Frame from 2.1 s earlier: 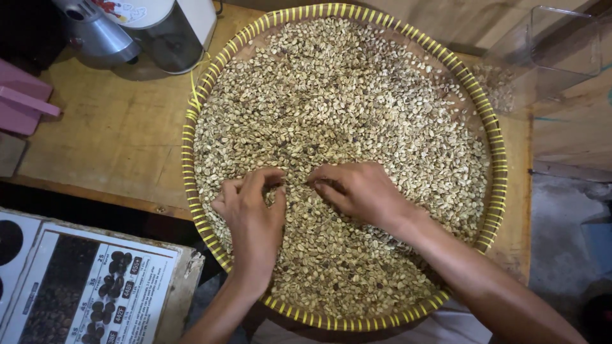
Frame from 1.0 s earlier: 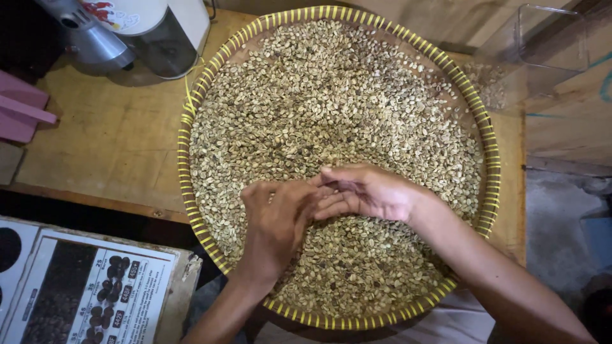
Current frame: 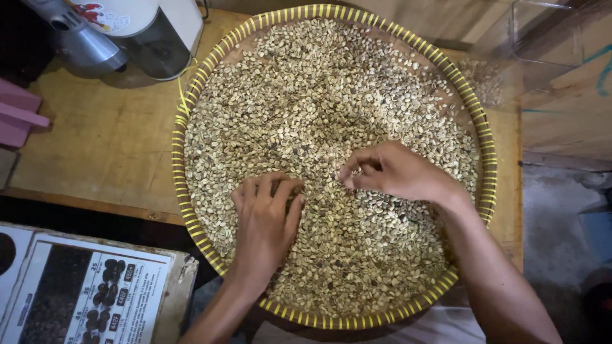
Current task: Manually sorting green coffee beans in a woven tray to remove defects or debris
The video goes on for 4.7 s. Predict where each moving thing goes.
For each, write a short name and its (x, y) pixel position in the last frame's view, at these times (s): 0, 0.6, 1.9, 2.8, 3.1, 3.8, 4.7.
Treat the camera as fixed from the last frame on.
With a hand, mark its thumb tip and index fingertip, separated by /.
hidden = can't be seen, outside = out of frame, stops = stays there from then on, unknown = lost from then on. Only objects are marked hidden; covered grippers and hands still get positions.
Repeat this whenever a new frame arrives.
left hand: (301, 200)/(302, 187) (300, 200)/(299, 188) (297, 198)/(296, 182) (285, 192)/(283, 160) (284, 193)/(283, 169) (275, 192)/(274, 170) (277, 194)/(281, 174)
right hand: (343, 185)/(342, 184) (354, 205)/(347, 190) (361, 159)/(350, 170) (342, 162)/(341, 172) (305, 188)/(299, 182) (290, 176)/(279, 173) (290, 182)/(283, 175)

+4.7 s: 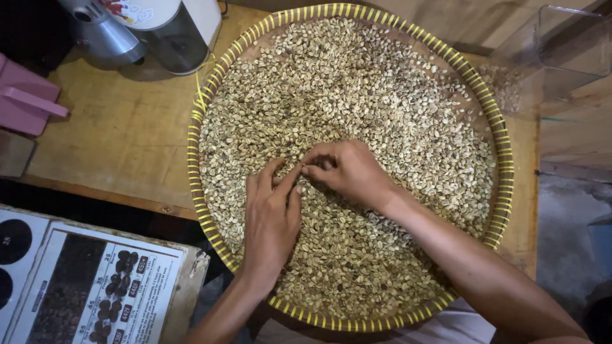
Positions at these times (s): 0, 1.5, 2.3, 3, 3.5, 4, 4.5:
left hand: (295, 192)/(299, 172) (288, 191)/(297, 177) (284, 186)/(292, 173) (279, 187)/(290, 177) (289, 192)/(295, 184) (280, 187)/(295, 179) (287, 187)/(290, 170)
right hand: (307, 180)/(301, 173) (334, 163)/(334, 157) (353, 144)/(346, 138) (324, 176)/(317, 172) (319, 190)/(310, 181) (325, 170)/(317, 165) (330, 176)/(325, 169)

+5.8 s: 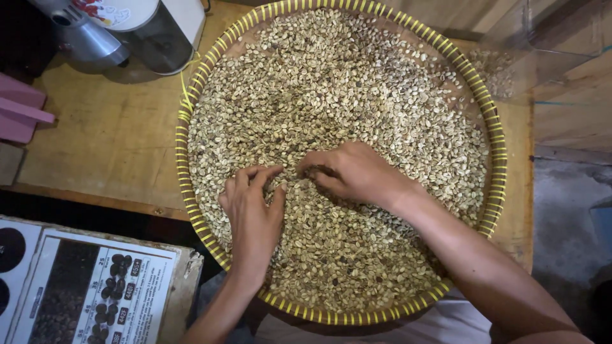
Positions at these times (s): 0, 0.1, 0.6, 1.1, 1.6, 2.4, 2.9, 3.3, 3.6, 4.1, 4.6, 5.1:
left hand: (281, 189)/(280, 172) (282, 188)/(281, 171) (283, 189)/(282, 174) (280, 187)/(281, 172) (280, 189)/(283, 175) (286, 191)/(287, 174) (286, 189)/(293, 169) (292, 194)/(299, 182) (302, 196)/(306, 190) (300, 195)/(302, 190) (312, 197)/(310, 192) (312, 205)/(314, 201)
right hand: (318, 180)/(303, 177) (315, 184)/(304, 182) (307, 179)/(298, 173) (302, 189)/(297, 184) (310, 187)/(311, 186) (330, 163)/(315, 161) (332, 167)/(318, 164) (337, 170)/(326, 169) (329, 187)/(319, 179) (322, 200)/(318, 189) (331, 151)/(321, 156) (330, 150)/(325, 158)

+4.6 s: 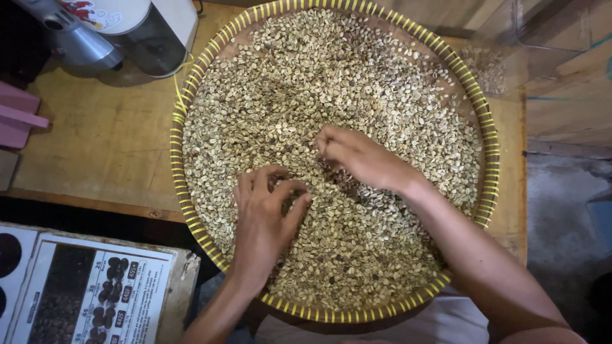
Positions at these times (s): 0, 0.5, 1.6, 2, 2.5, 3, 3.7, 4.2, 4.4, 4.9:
small bunch of green coffee beans: hidden (338, 162) (330, 160) (321, 170) (317, 174) (322, 166) (320, 184) (330, 160) (349, 146) hidden
left hand: (305, 196)/(303, 191) (305, 204)/(307, 200) (313, 202)/(314, 203) (294, 184)/(292, 183) (279, 177)/(285, 173) (279, 180)/(284, 169) (277, 183)/(281, 166) (277, 181)/(277, 164) (277, 181)/(279, 167) (305, 193)/(306, 185)
right hand: (323, 149)/(315, 155) (323, 148)/(318, 157) (316, 155)/(307, 153) (311, 159)/(297, 166) (308, 162)/(288, 170) (313, 160)/(295, 156) (313, 188)/(291, 184) (325, 158)/(304, 156) (335, 133)/(314, 135) (346, 106)/(330, 113)

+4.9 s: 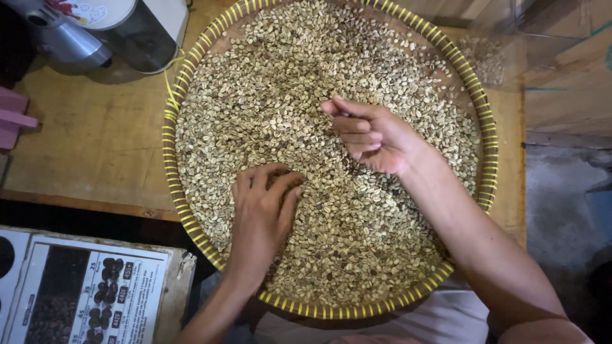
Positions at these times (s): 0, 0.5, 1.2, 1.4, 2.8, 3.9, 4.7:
left hand: (299, 191)/(301, 182) (277, 189)/(288, 180) (269, 189)/(278, 168) (269, 187)/(273, 164) (285, 188)/(289, 177) (286, 188)/(288, 178) (302, 191)/(301, 157)
right hand: (340, 100)/(324, 108) (312, 178)/(302, 169) (310, 180)/(292, 175) (318, 167)/(302, 162) (325, 171)/(315, 157) (318, 171)/(313, 154) (314, 152)/(300, 158)

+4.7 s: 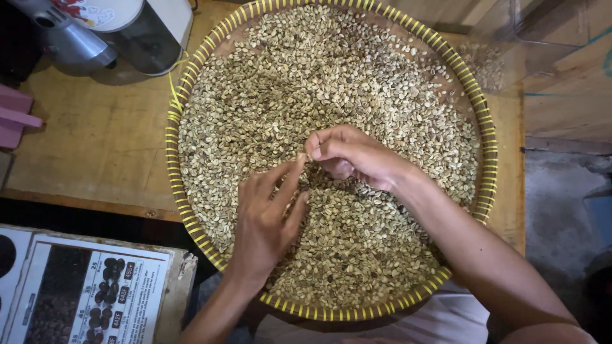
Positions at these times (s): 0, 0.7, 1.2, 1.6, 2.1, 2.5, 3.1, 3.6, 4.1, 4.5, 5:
left hand: (304, 193)/(303, 160) (284, 187)/(274, 159) (287, 191)/(287, 190) (253, 185)/(251, 154) (269, 184)/(264, 154) (278, 187)/(276, 161) (306, 197)/(294, 164) (328, 215)/(325, 193) (302, 196)/(297, 178) (302, 196)/(299, 180) (302, 197)/(302, 191)
right hand: (316, 154)/(302, 161) (326, 128)/(332, 142) (330, 116)/(320, 121) (315, 171)/(295, 165) (330, 148)/(311, 145) (329, 167)/(312, 174) (336, 207)/(333, 185) (330, 168)/(328, 159) (318, 178)/(309, 174) (319, 171)/(309, 169) (324, 177)/(313, 168)

